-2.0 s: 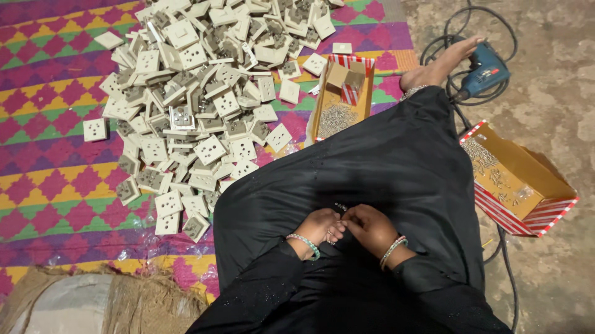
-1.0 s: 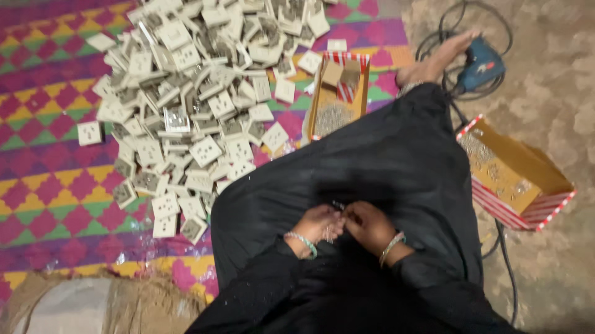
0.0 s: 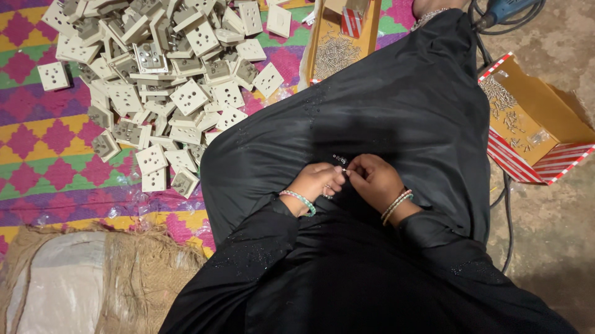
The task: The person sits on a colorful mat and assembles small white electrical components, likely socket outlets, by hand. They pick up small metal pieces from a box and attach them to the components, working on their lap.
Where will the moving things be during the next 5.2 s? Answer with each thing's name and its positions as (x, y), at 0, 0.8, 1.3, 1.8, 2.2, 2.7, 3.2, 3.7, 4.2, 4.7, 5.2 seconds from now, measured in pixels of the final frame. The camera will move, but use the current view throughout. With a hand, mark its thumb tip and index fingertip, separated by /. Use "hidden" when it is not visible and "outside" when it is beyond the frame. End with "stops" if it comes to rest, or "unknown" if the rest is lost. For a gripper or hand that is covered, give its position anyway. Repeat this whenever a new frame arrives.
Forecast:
left hand: (339, 167)/(343, 178) (339, 169)/(344, 179) (334, 170)/(341, 173) (342, 173)/(344, 177) (342, 173)/(344, 179) (340, 165)/(335, 183) (332, 153)/(346, 161) (341, 164)/(350, 164) (340, 169)/(344, 169) (338, 164)/(341, 168) (338, 164)/(342, 168)
right hand: (351, 172)/(353, 171) (351, 173)/(354, 171) (351, 175)/(352, 174) (349, 176)/(351, 173) (347, 178)/(350, 176) (352, 179)/(353, 176) (340, 180)/(339, 176) (334, 186)/(336, 180) (345, 171)/(343, 166) stops

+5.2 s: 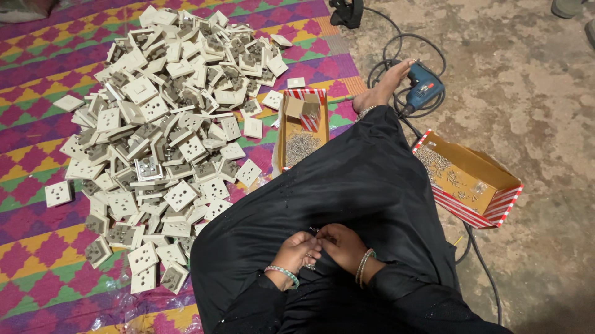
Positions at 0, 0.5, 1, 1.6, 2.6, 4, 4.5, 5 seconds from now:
left hand: (314, 238)/(318, 242) (308, 233)/(314, 238) (314, 236)/(318, 245) (309, 234)/(313, 238) (321, 225)/(329, 229) (321, 233)/(325, 234) stops

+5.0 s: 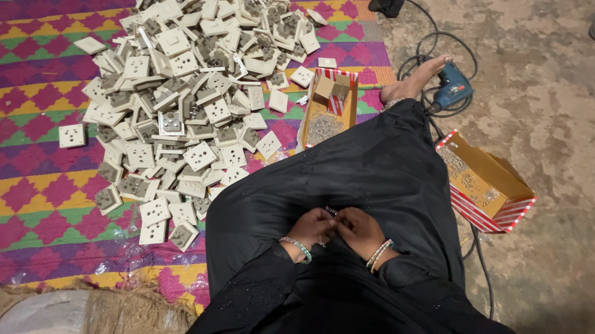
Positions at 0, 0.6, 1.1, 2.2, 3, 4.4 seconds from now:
left hand: (333, 219)/(333, 221) (329, 214)/(332, 224) (330, 214)/(332, 225) (326, 216)/(329, 226) (320, 208)/(328, 212) (316, 216)/(322, 219)
right hand: (338, 224)/(337, 219) (338, 224)/(337, 218) (338, 224)/(337, 219) (338, 224)/(340, 221) (328, 228)/(328, 224) (322, 219)/(324, 220)

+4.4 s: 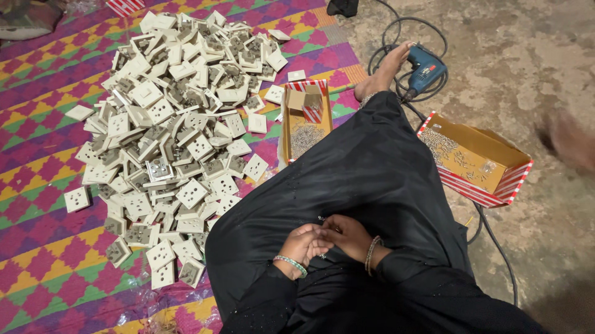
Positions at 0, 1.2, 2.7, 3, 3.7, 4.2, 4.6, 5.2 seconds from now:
bunch of small silver screws: hidden (318, 254) hidden hidden (331, 250) (329, 253) hidden hidden
left hand: (317, 229)/(324, 231) (319, 232)/(321, 233) (329, 239)/(332, 246) (329, 240)/(332, 249) (327, 234)/(331, 248) (324, 238)/(333, 244) (331, 245)/(332, 247) (327, 251)/(329, 253)
right hand: (321, 232)/(324, 232) (323, 238)/(327, 235) (333, 247)/(335, 248) (336, 247)/(336, 246) (338, 247)/(338, 246) (340, 243)/(341, 242) (337, 246)/(339, 242) (351, 235)/(347, 232)

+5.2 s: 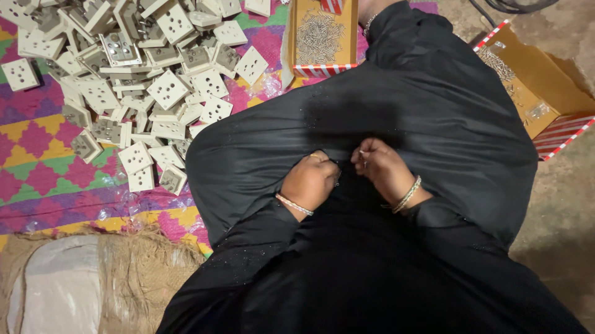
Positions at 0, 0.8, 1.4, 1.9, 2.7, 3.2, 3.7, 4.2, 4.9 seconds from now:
bunch of small silver screws: hidden (332, 178) (331, 176) (335, 182) (342, 186) (341, 182) (333, 178) stops
handful of small metal terminals: (363, 156) (355, 161) (354, 160) hidden hidden hidden (356, 166) stops
left hand: (333, 173)/(335, 176) (335, 164)/(331, 163) (329, 179)/(325, 175) (333, 175)/(330, 175) (342, 178)/(344, 174) (340, 175)/(341, 170) (340, 174)/(329, 174) stops
right hand: (365, 154)/(361, 151) (355, 146)/(342, 148) (358, 142)/(341, 147) (334, 173)/(330, 172) (336, 172)/(335, 177) (340, 168)/(338, 170) (341, 170)/(339, 168) stops

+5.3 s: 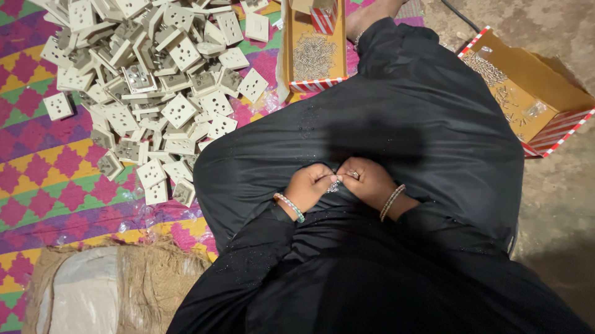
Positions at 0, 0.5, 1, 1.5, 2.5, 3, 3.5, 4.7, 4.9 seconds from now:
handful of small metal terminals: (353, 173) (361, 139) (369, 103) (328, 66) hidden hidden hidden hidden hidden
left hand: (334, 179)/(332, 181) (335, 169)/(331, 182) (344, 180)/(341, 184) (346, 176)/(345, 179) (322, 184)/(322, 179) (331, 179)/(334, 181) (335, 187)/(337, 185) stops
right hand: (341, 178)/(343, 178) (357, 172)/(353, 168) (381, 84)/(366, 86) (341, 55)/(337, 49) (350, 194)/(348, 163) (345, 185)/(340, 177) (344, 186)/(344, 181) (347, 190)/(346, 185) (347, 189)/(348, 185)

